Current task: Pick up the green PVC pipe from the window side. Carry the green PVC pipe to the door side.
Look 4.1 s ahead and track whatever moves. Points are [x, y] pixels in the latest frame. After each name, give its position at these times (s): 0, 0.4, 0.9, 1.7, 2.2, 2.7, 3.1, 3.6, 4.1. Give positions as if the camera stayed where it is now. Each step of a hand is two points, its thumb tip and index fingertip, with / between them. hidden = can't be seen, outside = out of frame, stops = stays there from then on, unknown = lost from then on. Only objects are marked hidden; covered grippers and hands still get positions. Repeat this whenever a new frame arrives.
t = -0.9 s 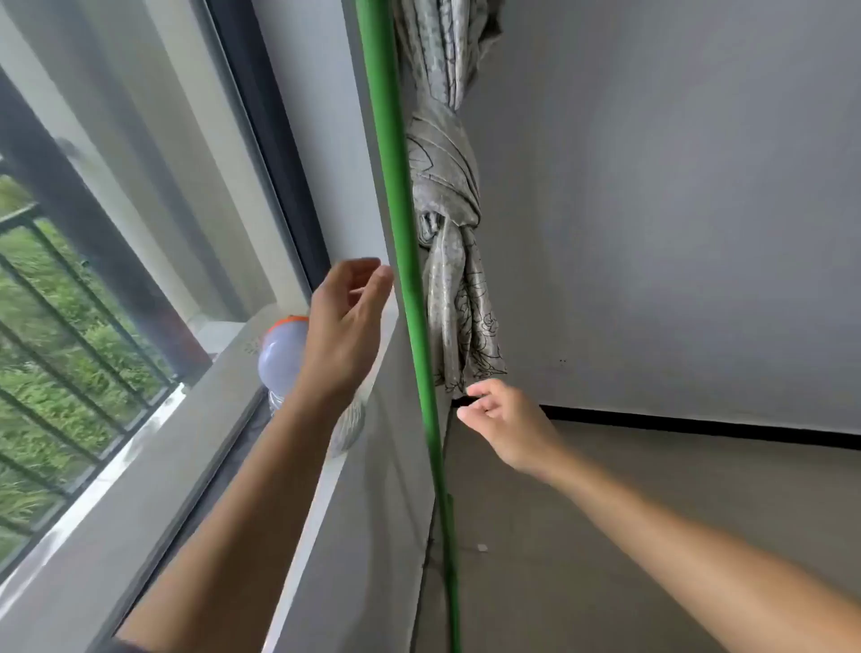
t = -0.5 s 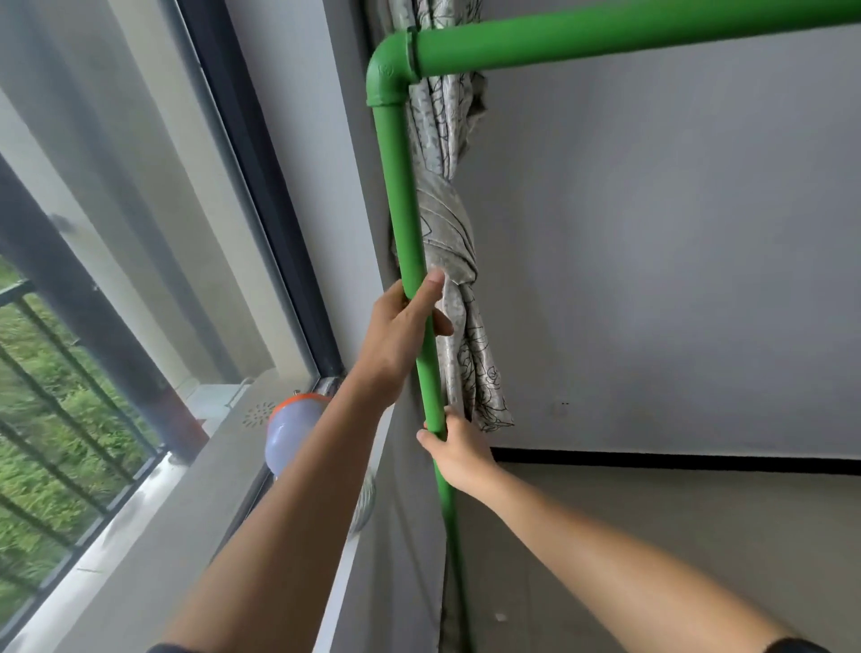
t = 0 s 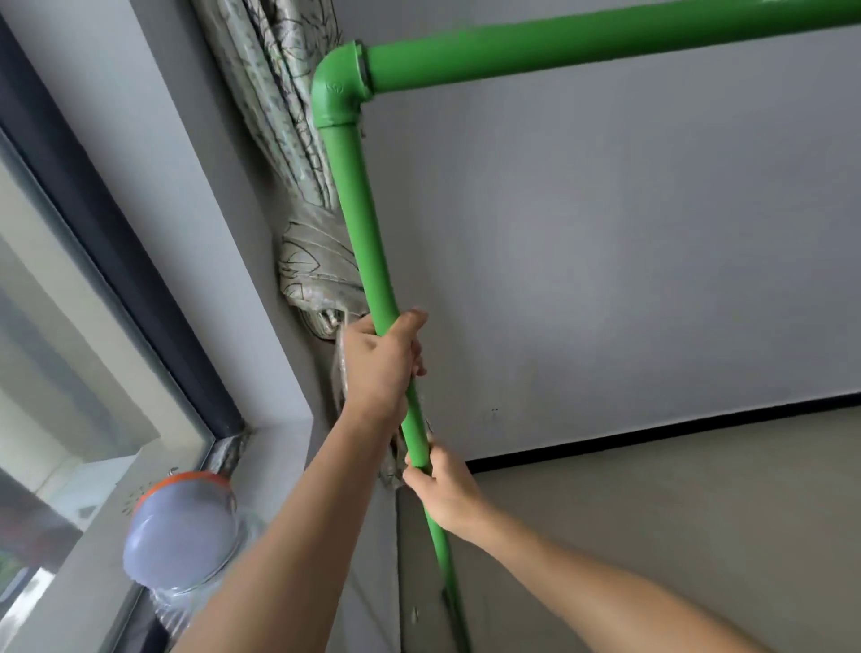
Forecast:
green PVC pipe rack: [370, 256] [580, 212] outside outside outside outside outside outside outside
left hand: [425, 316]/[409, 340] [624, 294]/[604, 314] outside outside outside outside outside outside outside
right hand: [410, 473]/[411, 469] [539, 428]/[549, 434] [722, 406]/[746, 426] outside outside outside outside outside outside

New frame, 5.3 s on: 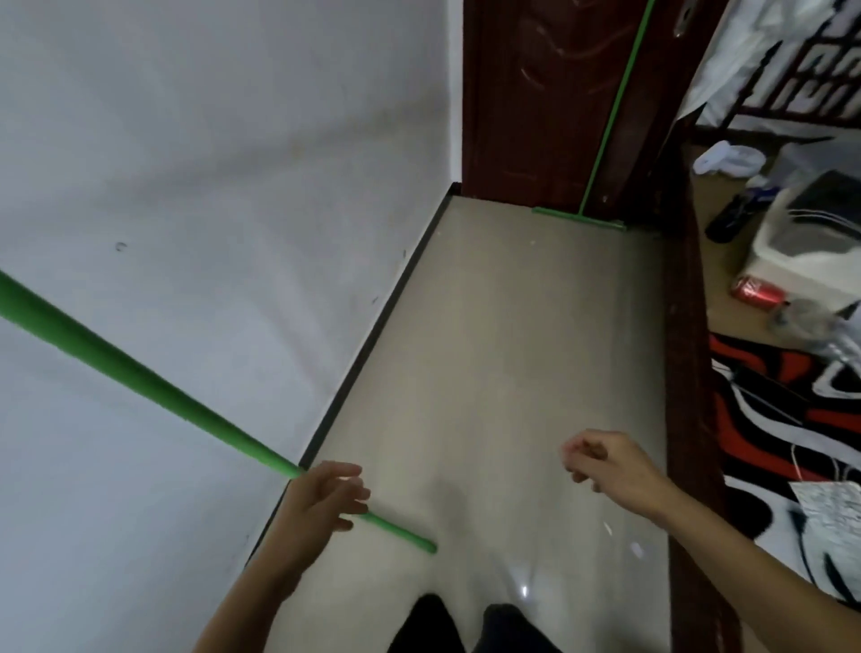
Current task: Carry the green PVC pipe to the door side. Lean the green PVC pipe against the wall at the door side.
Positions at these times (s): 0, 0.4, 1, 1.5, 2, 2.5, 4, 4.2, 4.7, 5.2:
green PVC pipe rack: [148, 385] [148, 385] [148, 385] [148, 385] [148, 385] [148, 385] outside outside outside outside
left hand: [355, 483]/[362, 475] [460, 386]/[465, 387] [560, 192]/[563, 194] [589, 121]/[593, 120] [607, 40]/[610, 41] outside outside outside outside outside
right hand: [563, 458]/[562, 464] [680, 413]/[671, 410] [720, 239]/[711, 242] [717, 120]/[713, 123] [695, 48]/[692, 54] outside outside outside outside outside

